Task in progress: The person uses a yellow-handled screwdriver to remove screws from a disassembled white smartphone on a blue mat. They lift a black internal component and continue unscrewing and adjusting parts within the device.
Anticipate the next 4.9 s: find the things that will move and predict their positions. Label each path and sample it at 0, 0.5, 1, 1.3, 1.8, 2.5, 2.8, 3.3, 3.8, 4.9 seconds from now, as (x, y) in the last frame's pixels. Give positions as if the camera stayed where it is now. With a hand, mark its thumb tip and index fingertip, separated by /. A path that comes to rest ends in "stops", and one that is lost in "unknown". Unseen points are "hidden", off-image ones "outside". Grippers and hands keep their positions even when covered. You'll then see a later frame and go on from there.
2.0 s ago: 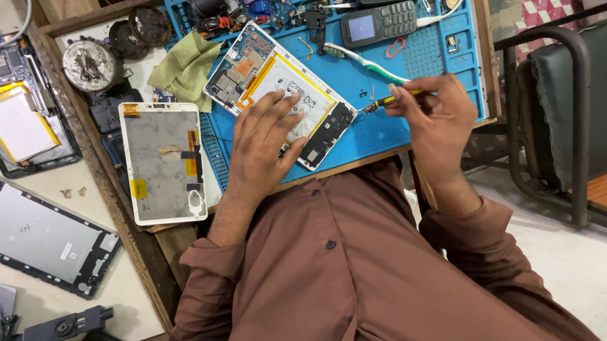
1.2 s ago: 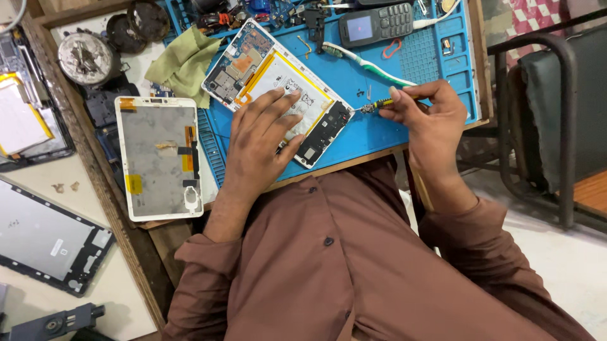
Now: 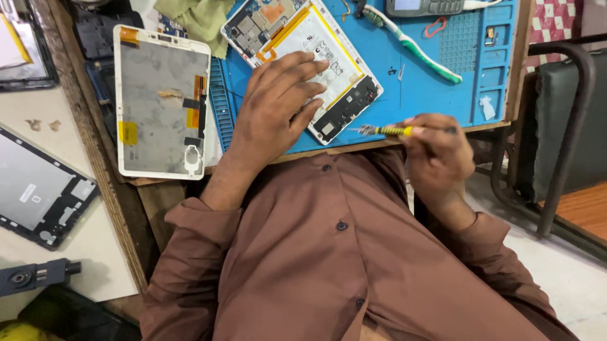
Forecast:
yellow and black screwdriver: (402, 131) (396, 144) (409, 133) (412, 129) (410, 128) (411, 132) (402, 135) (408, 132) (438, 80) (430, 71)
right hand: (404, 135)/(417, 129) (389, 143)/(398, 144) (404, 135)/(414, 135) (407, 131)/(418, 131) (404, 128)/(406, 129) (401, 134)/(413, 133) (396, 136)/(401, 140) (409, 133)/(421, 132) (439, 78)/(474, 55) (434, 64)/(452, 48)

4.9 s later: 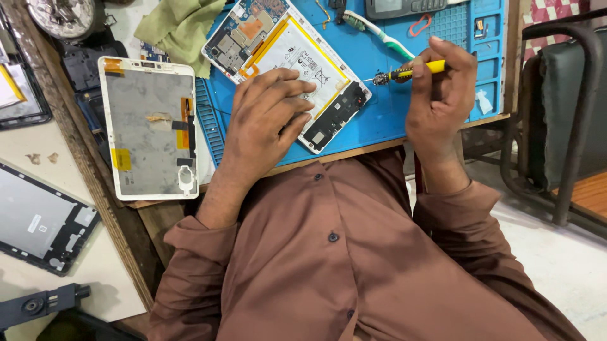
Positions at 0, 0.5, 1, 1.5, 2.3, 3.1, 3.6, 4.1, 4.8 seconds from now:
yellow and black screwdriver: (414, 72) (411, 67) (406, 51) (415, 55) (419, 60) (416, 61) (425, 63) (383, 153) (386, 133)
right hand: (417, 65)/(434, 48) (412, 54)/(427, 32) (404, 35)/(410, 24) (419, 36)/(426, 31) (422, 45)/(430, 33) (405, 51)/(415, 51) (435, 46)/(436, 51) (376, 152)/(385, 147) (395, 133)/(399, 123)

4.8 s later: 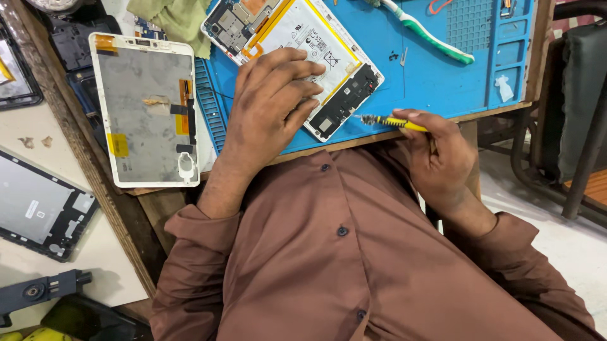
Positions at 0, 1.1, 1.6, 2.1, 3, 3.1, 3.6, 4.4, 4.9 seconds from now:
yellow and black screwdriver: (400, 123) (414, 129) (385, 142) stops
right hand: (410, 123)/(415, 113) (406, 137)/(417, 123) (387, 145)/(386, 139) (385, 145)/(384, 141) (383, 146)/(386, 144) (382, 146)/(387, 144) (377, 152)/(376, 144) (376, 143)/(373, 126) (377, 141)/(372, 123)

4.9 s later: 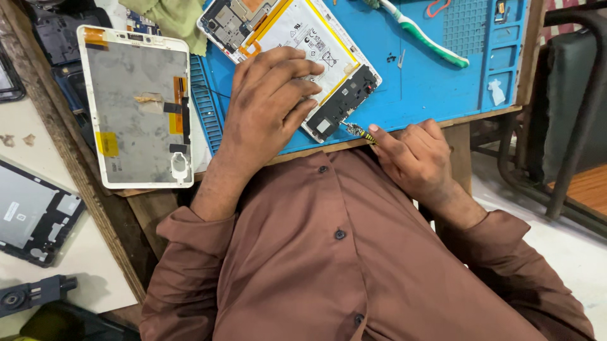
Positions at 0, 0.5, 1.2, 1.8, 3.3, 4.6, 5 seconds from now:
yellow and black screwdriver: (381, 146) (382, 145) (382, 146) (391, 143) (432, 74) (440, 70) (454, 97)
black plastic speaker cover: (342, 102) (342, 102) (342, 102) (348, 99) (301, 46) (308, 67) (309, 69)
right hand: (375, 143)/(371, 126) (375, 141)/(371, 127) (376, 139)/(372, 126) (382, 138)/(383, 124) (442, 73)/(426, 71) (451, 75)/(439, 65) (466, 108)/(448, 93)

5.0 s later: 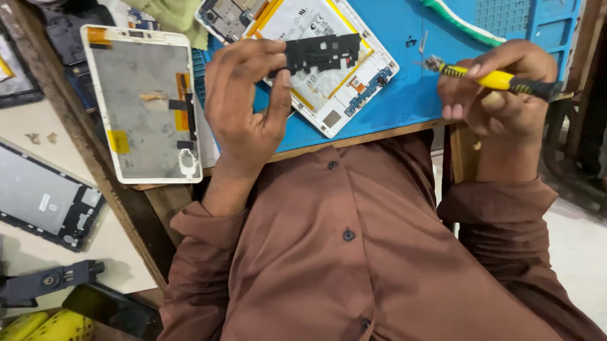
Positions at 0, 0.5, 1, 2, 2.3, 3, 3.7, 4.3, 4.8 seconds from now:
yellow and black screwdriver: (491, 80) (529, 70) (530, 49) (513, 49) (481, 61) (509, 46) (440, 93) (441, 91) (442, 86)
left hand: (286, 68)/(279, 59) (339, 127)/(319, 67) (344, 126)/(326, 62) (316, 85)/(327, 65) (308, 87)/(323, 67) (317, 89)/(329, 72) stops
right hand: (505, 94)/(484, 74) (601, 70)/(522, 73) (584, 38)/(510, 67) (556, 49)/(495, 71) (555, 52)/(495, 73) (550, 49)/(493, 66) (460, 97)/(429, 88) (453, 92)/(431, 83) (457, 80)/(432, 82)

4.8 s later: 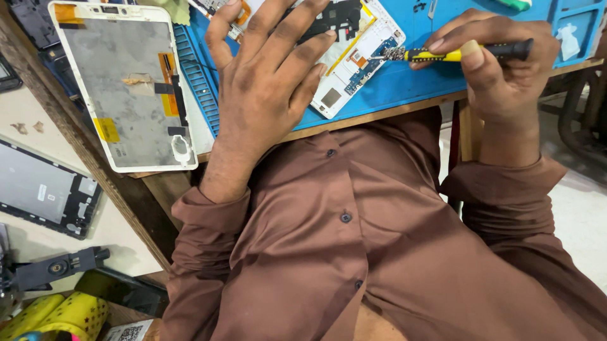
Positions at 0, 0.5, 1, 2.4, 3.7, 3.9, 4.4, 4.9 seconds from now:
yellow and black screwdriver: (453, 56) (452, 57) (494, 30) (498, 29) (519, 52) (485, 57) (461, 53) (457, 63)
left hand: (317, 67)/(326, 41) (319, 65)/(327, 41) (325, 65)/(329, 41) (324, 55)/(330, 31) (326, 58)/(335, 36) (326, 56)/(334, 33) (324, 59)/(330, 39) (323, 61)/(328, 41)
right hand: (470, 47)/(442, 51) (470, 50)/(442, 53) (539, 20)/(492, 20) (542, 6)/(486, 22) (572, 36)/(503, 45) (511, 47)/(472, 57) (477, 43)/(452, 52) (465, 56)/(446, 53)

